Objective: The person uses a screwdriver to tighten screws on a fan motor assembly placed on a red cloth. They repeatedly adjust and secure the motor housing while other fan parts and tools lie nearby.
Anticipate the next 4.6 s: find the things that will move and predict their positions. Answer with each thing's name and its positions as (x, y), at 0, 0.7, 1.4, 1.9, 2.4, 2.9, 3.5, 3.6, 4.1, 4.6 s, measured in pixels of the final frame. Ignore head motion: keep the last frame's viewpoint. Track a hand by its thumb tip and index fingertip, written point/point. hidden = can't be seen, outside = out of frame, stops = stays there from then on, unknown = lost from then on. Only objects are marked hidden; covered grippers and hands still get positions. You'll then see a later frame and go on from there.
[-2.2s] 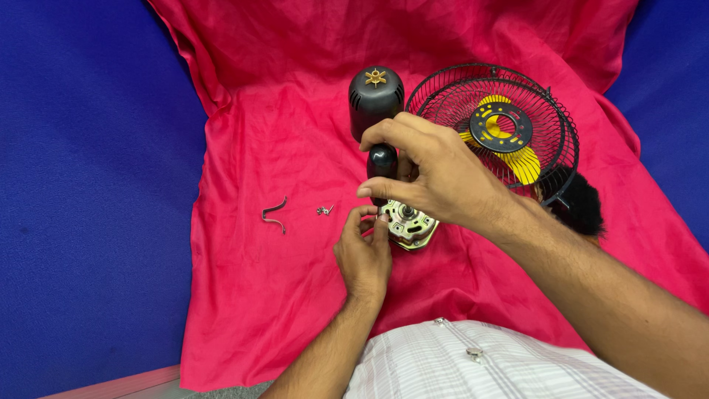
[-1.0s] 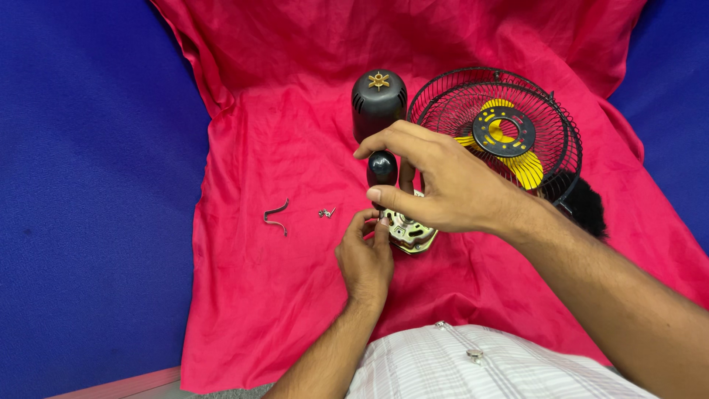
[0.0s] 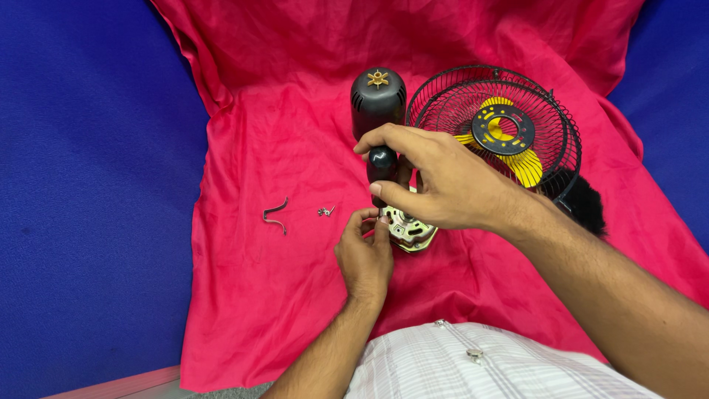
right hand: (374, 191)/(362, 147) (360, 197)/(372, 153) (365, 195)/(376, 149) (369, 195)/(369, 149) (373, 193)/(375, 147) (365, 205)/(379, 149) (369, 187)/(379, 143) (368, 192)/(386, 145) (388, 192)/(372, 147) (374, 198)/(388, 152)

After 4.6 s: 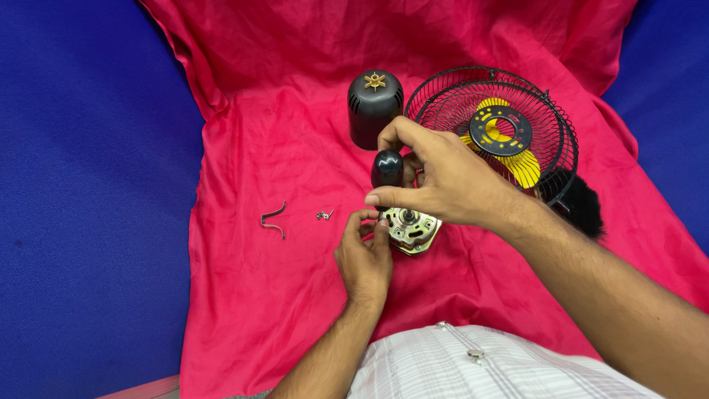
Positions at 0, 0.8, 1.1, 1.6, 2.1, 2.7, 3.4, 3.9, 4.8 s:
right hand: (371, 201)/(385, 155) (374, 193)/(380, 150) (368, 209)/(369, 162) (370, 196)/(381, 158) (376, 205)/(366, 155) (368, 205)/(386, 159) (380, 197)/(374, 159) (371, 210)/(371, 161) (361, 210)/(376, 161)

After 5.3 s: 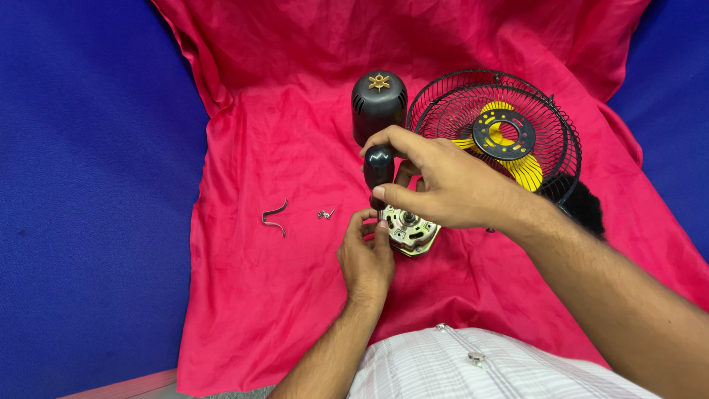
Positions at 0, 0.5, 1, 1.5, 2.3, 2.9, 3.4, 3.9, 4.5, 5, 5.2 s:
black-handled screwdriver: (379, 176) (388, 178) (383, 176) (387, 175) (380, 180) (385, 178) (385, 186) (390, 183) (396, 179) (394, 173) (390, 176)
right hand: (379, 196)/(371, 153) (368, 206)/(371, 154) (372, 193)/(378, 151) (375, 197)/(369, 150) (363, 201)/(372, 150) (373, 197)/(372, 158) (370, 214)/(372, 171) (378, 204)/(380, 168) (386, 204)/(381, 160) (364, 192)/(389, 158) (371, 195)/(382, 154)

